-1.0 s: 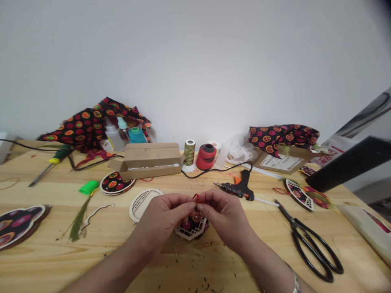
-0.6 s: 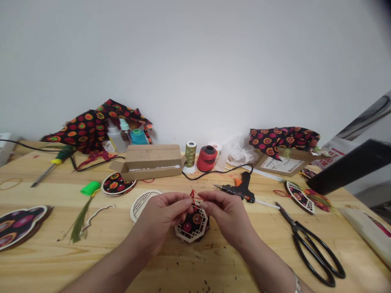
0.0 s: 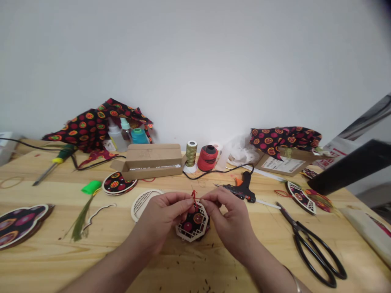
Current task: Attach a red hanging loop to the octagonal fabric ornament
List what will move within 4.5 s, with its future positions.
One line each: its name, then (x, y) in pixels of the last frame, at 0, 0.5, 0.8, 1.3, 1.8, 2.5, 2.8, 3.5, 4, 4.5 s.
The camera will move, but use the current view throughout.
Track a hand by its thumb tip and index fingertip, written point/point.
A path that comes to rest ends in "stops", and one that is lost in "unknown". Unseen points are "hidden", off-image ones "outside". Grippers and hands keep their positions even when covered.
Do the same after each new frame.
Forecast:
red cord loop: (194, 198) (194, 198) (194, 200) (196, 202) (197, 209) (199, 214) (198, 214) (215, 191) (186, 183) (186, 188)
left hand: (196, 200)/(198, 201) (197, 202)/(195, 203) (197, 205)/(195, 207) (201, 205)/(197, 212) (203, 209)/(199, 224) (204, 210)/(199, 227) (204, 209)/(197, 227) (181, 182)/(181, 173) (191, 189)/(192, 181) (188, 195)/(187, 189)
right hand: (206, 201)/(201, 206) (201, 215)/(196, 213) (200, 223)/(194, 223) (200, 220)/(190, 220) (203, 209)/(194, 203) (207, 208)/(198, 215) (207, 209)/(200, 216) (212, 178)/(211, 187) (186, 184)/(187, 192) (189, 192)/(186, 204)

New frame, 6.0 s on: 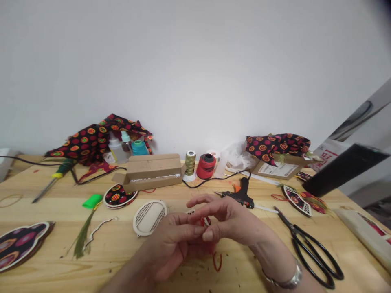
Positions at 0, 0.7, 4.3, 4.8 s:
red cord loop: (214, 252) (194, 244) hidden hidden
thin pale thread: hidden hidden (206, 143) (263, 95)
left hand: (209, 230)/(213, 232) (204, 216)/(205, 227) unknown
right hand: (203, 240)/(193, 221) (200, 212)/(202, 218) (204, 132)/(204, 136) (293, 29)/(278, 44)

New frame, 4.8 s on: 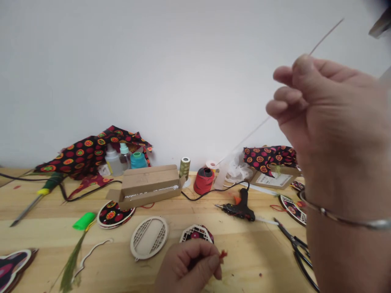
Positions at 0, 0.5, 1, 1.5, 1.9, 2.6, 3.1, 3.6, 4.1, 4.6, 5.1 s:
red cord loop: hidden (194, 217) (199, 225) (198, 223) (199, 224) (202, 228) (204, 229) (202, 229) (205, 241) (198, 260) (196, 261)
thin pale thread: (269, 119) (204, 216) (203, 223) (202, 225) (203, 228) hidden hidden hidden hidden hidden hidden
right hand: (294, 70)/(282, 81) (208, 217)/(206, 222) (210, 223)/(207, 232) (210, 224)/(210, 232) (210, 230)/(210, 240) (209, 231)/(213, 240) (209, 231)/(211, 240) (213, 227)/(207, 232) (210, 227)/(207, 227) (206, 238)/(206, 229) (205, 230)/(208, 234)

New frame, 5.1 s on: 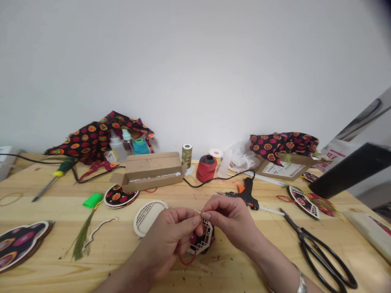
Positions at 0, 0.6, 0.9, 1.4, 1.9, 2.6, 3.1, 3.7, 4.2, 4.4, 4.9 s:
red cord loop: (191, 243) (192, 242) (194, 231) (198, 214) (200, 211) (201, 215) (204, 211) (203, 210) (194, 202) stops
left hand: (203, 215)/(199, 234) (204, 216)/(202, 235) (203, 212)/(200, 230) (201, 211)/(201, 225) (201, 210)/(200, 226) (203, 215)/(203, 227) (206, 217)/(206, 218) (193, 219)/(202, 214) (194, 206)/(195, 208) (194, 204)/(194, 211) (196, 204)/(195, 207)
right hand: (202, 214)/(204, 218) (202, 212)/(205, 218) (200, 220)/(202, 215) (203, 211)/(204, 212) (200, 215)/(201, 213) (201, 212)/(204, 215) (202, 211)/(206, 215) (201, 212)/(204, 216) (196, 215)/(195, 213) (200, 211)/(196, 214) (203, 218)/(197, 221)

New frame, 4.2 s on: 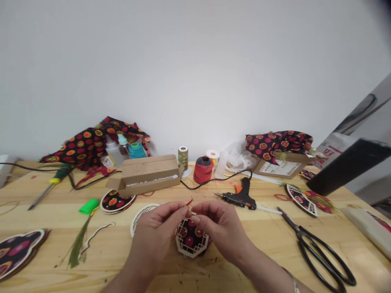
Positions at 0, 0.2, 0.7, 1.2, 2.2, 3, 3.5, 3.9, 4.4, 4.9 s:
red cord loop: (189, 204) (189, 204) (188, 204) (189, 207) (195, 212) (191, 207) stops
left hand: (189, 209)/(190, 210) (189, 206)/(190, 213) (191, 207)/(190, 210) (189, 209)/(190, 212) (194, 213)/(196, 225) (191, 210)/(193, 211) (191, 209)/(193, 209) (193, 209)/(194, 206) (192, 209)/(194, 208) (193, 210)/(194, 211)
right hand: (190, 217)/(190, 216) (196, 213)/(191, 217) (198, 221)/(193, 224) (195, 234)/(188, 232) (201, 213)/(197, 222) (199, 223)/(195, 228) (197, 226)/(191, 227) (197, 223)/(193, 228) (197, 229)/(190, 231) (197, 232)/(191, 231)

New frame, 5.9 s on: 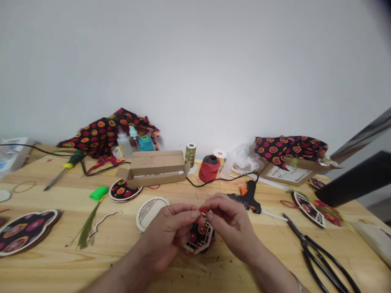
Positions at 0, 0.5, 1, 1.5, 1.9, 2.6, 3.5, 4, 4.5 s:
red cord loop: (202, 212) (202, 214) (202, 216) (202, 217) (197, 233) (204, 213) (204, 211) (205, 212) (203, 208)
left hand: (202, 212)/(203, 219) (201, 215)/(203, 224) (202, 216)/(201, 229) (203, 215)/(201, 229) (207, 217)/(205, 231) (206, 216)/(209, 221) (202, 209)/(207, 223) (206, 215)/(206, 221) (201, 210)/(202, 223)
right hand: (207, 213)/(201, 213) (207, 210)/(202, 210) (206, 214)/(204, 211) (205, 219)/(203, 216) (205, 213)/(208, 217) (205, 209)/(207, 215) (209, 210)/(205, 219) (208, 210)/(205, 220) (208, 210)/(202, 196)

